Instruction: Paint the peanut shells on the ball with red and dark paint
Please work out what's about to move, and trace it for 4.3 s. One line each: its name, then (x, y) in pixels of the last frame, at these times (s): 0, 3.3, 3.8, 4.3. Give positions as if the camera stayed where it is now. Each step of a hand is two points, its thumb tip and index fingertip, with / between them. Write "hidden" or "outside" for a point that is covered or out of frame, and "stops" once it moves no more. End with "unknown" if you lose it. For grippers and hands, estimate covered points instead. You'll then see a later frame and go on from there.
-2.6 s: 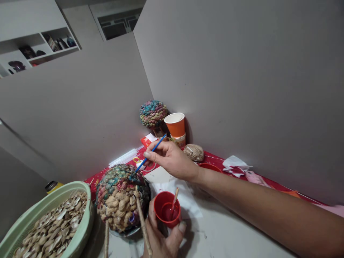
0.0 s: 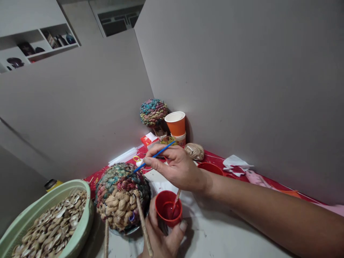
blue paintbrush: (150, 159) (149, 197) (152, 188) (171, 170)
right hand: (144, 160)/(145, 165) (143, 195)/(128, 205) (146, 186)/(131, 194) (160, 171)/(161, 178)

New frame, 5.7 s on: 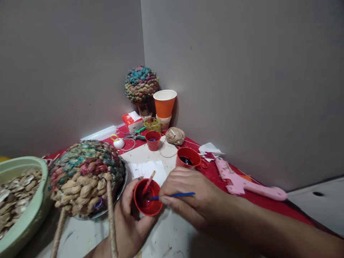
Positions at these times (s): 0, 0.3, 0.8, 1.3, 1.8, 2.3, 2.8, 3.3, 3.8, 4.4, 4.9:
blue paintbrush: (170, 196) (185, 187) (178, 180) (173, 184) (176, 179) (174, 179) (179, 172) (165, 173) (124, 148) (90, 152) (91, 153)
red paint cup with stir stick: (148, 198) (147, 198) (144, 201) (141, 198) (147, 198) (147, 192) (146, 190) (143, 189) (144, 188) (147, 188) (147, 188)
left hand: (158, 205)/(143, 181) (158, 207)/(148, 187) (156, 208)/(144, 186) (156, 211)/(145, 188) (158, 209)/(150, 186) (157, 203)/(147, 180) (155, 202)/(144, 179) (153, 202)/(143, 179) (155, 202)/(144, 182) (156, 202)/(149, 184) (156, 202)/(148, 181)
right hand: (164, 197)/(163, 205) (173, 185)/(174, 200) (171, 175)/(170, 186) (169, 179)/(167, 189) (172, 174)/(169, 182) (171, 174)/(168, 181) (178, 169)/(173, 172) (163, 168)/(165, 168) (107, 141)/(131, 139) (72, 141)/(98, 147) (71, 145)/(97, 152)

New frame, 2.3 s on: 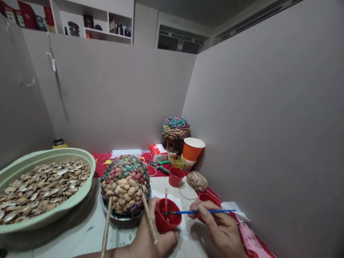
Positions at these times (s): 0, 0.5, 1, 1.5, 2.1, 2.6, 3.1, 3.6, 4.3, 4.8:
blue paintbrush: (199, 212) (204, 209) (191, 204) (183, 168) (153, 162) (159, 163) (162, 161) (161, 162) (160, 167) (152, 173)
right hand: (199, 206)/(193, 213) (204, 205)/(197, 208) (192, 198)/(190, 201) (183, 161)/(183, 164) (151, 152)/(154, 161) (157, 155)/(157, 163) (158, 154)/(158, 163) (159, 155)/(158, 163) (157, 161)/(155, 169) (150, 171)/(146, 175)

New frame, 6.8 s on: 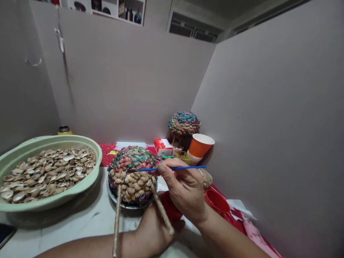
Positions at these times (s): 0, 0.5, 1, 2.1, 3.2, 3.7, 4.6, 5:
blue paintbrush: (166, 168) (173, 167) (169, 170) (239, 179) (212, 186) (217, 181) (182, 169) (173, 172)
left hand: (189, 219)/(181, 198) (187, 229)/(180, 202) unknown
right hand: (161, 164)/(158, 172) (164, 160)/(162, 170) (161, 165)/(160, 174) (222, 170)/(223, 187) (207, 177)/(207, 191) (214, 170)/(212, 183) (181, 164)/(175, 170) (168, 166)/(164, 173)

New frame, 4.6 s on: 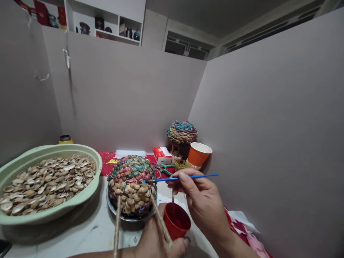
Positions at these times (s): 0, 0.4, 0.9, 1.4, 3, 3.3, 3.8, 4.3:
blue paintbrush: (180, 178) (172, 181) (180, 192) (194, 194) (188, 200) (192, 201) (203, 192) (200, 191)
red paint cup with stir stick: (177, 221) (176, 222) (176, 221) (178, 221) hidden (173, 223) (171, 220) (168, 221)
left hand: (183, 244)/(179, 215) (190, 245)/(186, 221) (187, 225)/(183, 210) (190, 245)/(181, 218) unknown
right hand: (179, 173)/(173, 179) (167, 175)/(163, 182) (173, 188)/(166, 189) (184, 191)/(179, 192) (178, 196)/(172, 199) (181, 196)/(175, 198) (191, 186)/(187, 196) (191, 186)/(188, 194)

